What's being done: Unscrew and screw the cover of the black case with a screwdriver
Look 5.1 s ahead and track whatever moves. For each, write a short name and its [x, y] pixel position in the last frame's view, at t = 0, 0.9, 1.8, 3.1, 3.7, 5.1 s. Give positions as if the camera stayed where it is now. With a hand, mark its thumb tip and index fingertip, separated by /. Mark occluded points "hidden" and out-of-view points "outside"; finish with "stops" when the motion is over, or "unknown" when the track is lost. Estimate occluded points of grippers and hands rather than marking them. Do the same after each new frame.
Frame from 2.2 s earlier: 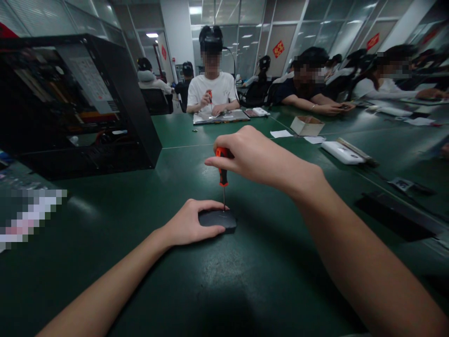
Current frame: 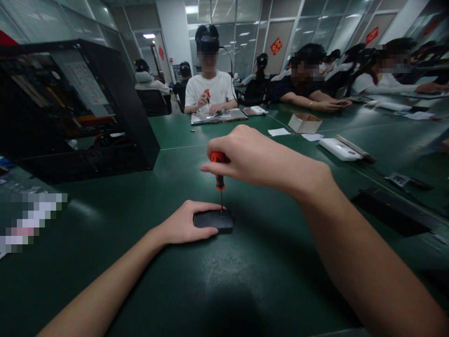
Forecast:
orange and black screwdriver: [220, 179] [218, 176] [205, 186] [204, 198] [250, 190] [223, 199]
black case with green circuit board: [213, 224] [211, 206] [210, 210] [208, 210] [206, 212] [204, 208]
flat black case cover: [213, 219] [210, 202] [209, 205] [207, 206] [206, 207] [204, 204]
left hand: [217, 233]/[226, 212] [218, 210]/[215, 196] [215, 214]/[214, 201] [216, 211]/[211, 203] [216, 215]/[214, 199] [212, 211]/[210, 199]
right hand: [204, 172]/[214, 166] [216, 169]/[212, 177] [205, 186]/[193, 189] [194, 188]/[205, 185] [252, 179]/[261, 190] [223, 206]/[228, 200]

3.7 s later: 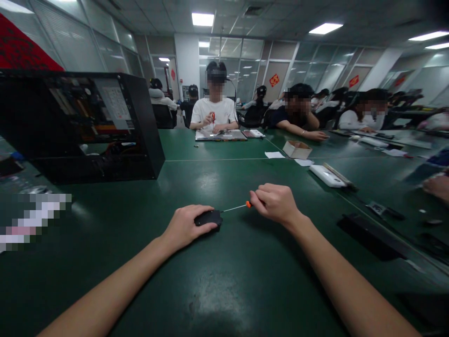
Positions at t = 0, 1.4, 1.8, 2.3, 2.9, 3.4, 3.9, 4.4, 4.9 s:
orange and black screwdriver: [248, 204] [224, 211] [225, 210] [224, 210] [226, 209] [227, 213] stops
black case with green circuit board: [207, 222] [206, 218] [207, 221] [207, 221] [201, 221] [200, 221] [271, 175] [322, 192] [320, 197]
flat black case cover: [207, 217] [205, 213] [206, 217] [206, 216] [192, 195] [182, 195] [188, 197] [198, 200] [203, 215]
left hand: [216, 225]/[215, 210] [212, 221]/[211, 210] [214, 225]/[213, 212] [214, 226]/[214, 212] [192, 192]/[200, 196] [180, 184]/[191, 189] [187, 189]/[197, 191] [203, 203]/[208, 196] [215, 224]/[219, 204]
right hand: [251, 194]/[258, 206] [223, 217]/[228, 212] [226, 215]/[227, 211] [224, 216]/[222, 212] [227, 214]/[227, 211] [205, 233]/[202, 209] [272, 182]/[274, 170] [316, 191]/[325, 187] [216, 226]/[205, 216]

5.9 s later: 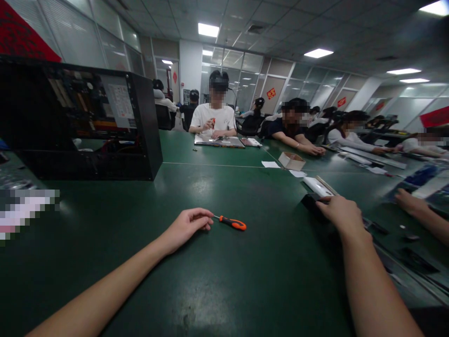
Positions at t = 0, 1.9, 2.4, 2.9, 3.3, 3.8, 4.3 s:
orange and black screwdriver: [225, 220] [225, 220] [225, 220] [223, 219] [240, 202] [253, 214] [245, 212]
black case with cover: hidden [328, 234] [205, 243] [216, 240] [221, 236] [219, 233] [215, 234]
left hand: [211, 219]/[214, 217] [208, 212]/[210, 213] [205, 215]/[214, 213] [215, 253]/[223, 230] [219, 244]/[222, 228] stops
right hand: [317, 201]/[319, 202] [314, 231]/[320, 224] [200, 250]/[200, 229] [222, 222]/[226, 222] [247, 192]/[251, 188] [272, 214]/[270, 199] [245, 213]/[258, 190]

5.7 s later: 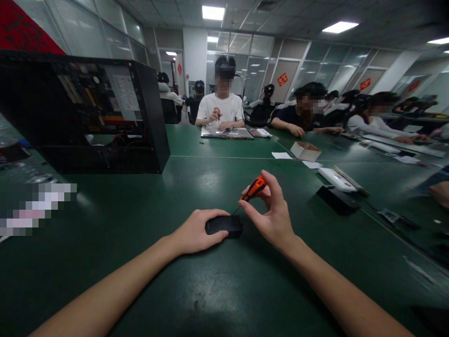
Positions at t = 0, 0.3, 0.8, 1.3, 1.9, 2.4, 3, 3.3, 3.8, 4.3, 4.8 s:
orange and black screwdriver: [248, 195] [247, 194] [247, 197] [241, 203] [238, 208] [239, 207] [236, 215] [242, 204] [245, 200] [238, 198] [224, 214]
right hand: [242, 203]/[260, 171] [245, 200]/[259, 167] [246, 205]/[258, 173] [242, 211]/[255, 178] [239, 216]/[256, 183] [239, 214]/[256, 181] [238, 223]/[254, 192] [241, 211]/[252, 180] [240, 206]/[253, 178] [241, 199]/[246, 201] [220, 237]/[214, 213]

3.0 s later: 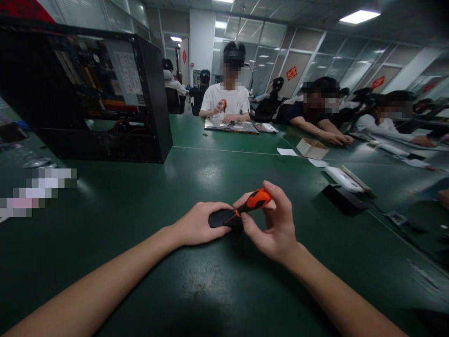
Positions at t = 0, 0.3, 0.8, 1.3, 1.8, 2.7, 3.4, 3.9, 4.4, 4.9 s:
orange and black screwdriver: [243, 208] [249, 197] [251, 194] [242, 192] [227, 208] [227, 208] [229, 216] [210, 186] [213, 186] [223, 197]
black case with green circuit board: [344, 200] [344, 200] [344, 200] [344, 200] [344, 200] [344, 200] [344, 200] [270, 183] [215, 212] [218, 210]
flat black case cover: [346, 196] [346, 196] [346, 196] [346, 196] [346, 196] [346, 196] [346, 196] [270, 179] [215, 207] [218, 205]
black case with cover: [227, 220] [228, 219] [228, 219] [227, 219] [225, 223] [243, 253] [395, 235] [403, 248] stops
left hand: [229, 230]/[236, 214] [230, 230]/[235, 211] [229, 230]/[234, 211] [229, 228]/[227, 213] [228, 231]/[232, 215] [222, 210]/[231, 201] [227, 217]/[230, 216] [210, 193]/[215, 185] [215, 199]/[216, 178] [220, 216]/[223, 195]
right hand: [243, 217]/[265, 184] [246, 205]/[262, 172] [245, 200]/[261, 171] [245, 193]/[249, 196] [222, 230]/[217, 205] [260, 261]/[242, 240] [377, 225]/[385, 215] [269, 189]/[273, 181] [210, 213]/[213, 203] [228, 192]/[227, 191]

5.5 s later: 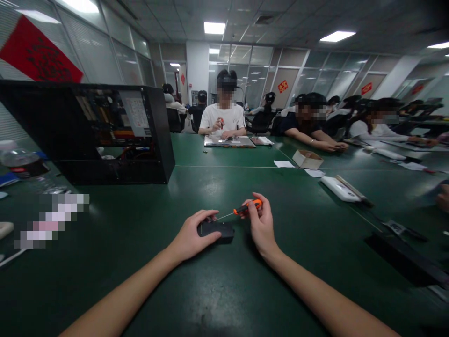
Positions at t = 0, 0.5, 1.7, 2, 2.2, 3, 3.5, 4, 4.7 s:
orange and black screwdriver: [240, 212] [217, 199] [230, 199] [230, 202] [232, 201] [234, 196] [233, 196] [229, 199] [218, 213]
left hand: [219, 232]/[220, 214] [206, 198]/[209, 206] [216, 242]/[220, 223] [217, 242]/[220, 223] [218, 242]/[221, 223] [217, 243]/[220, 222] [216, 245]/[221, 223] [216, 244]/[220, 219] [216, 244]/[219, 224]
right hand: [249, 201]/[251, 195] [215, 202]/[210, 198] [229, 196]/[225, 194] [232, 198]/[224, 196] [234, 195]/[226, 193] [232, 188]/[231, 186] [232, 188]/[233, 187] [230, 194]/[226, 193] [219, 210]/[215, 214]

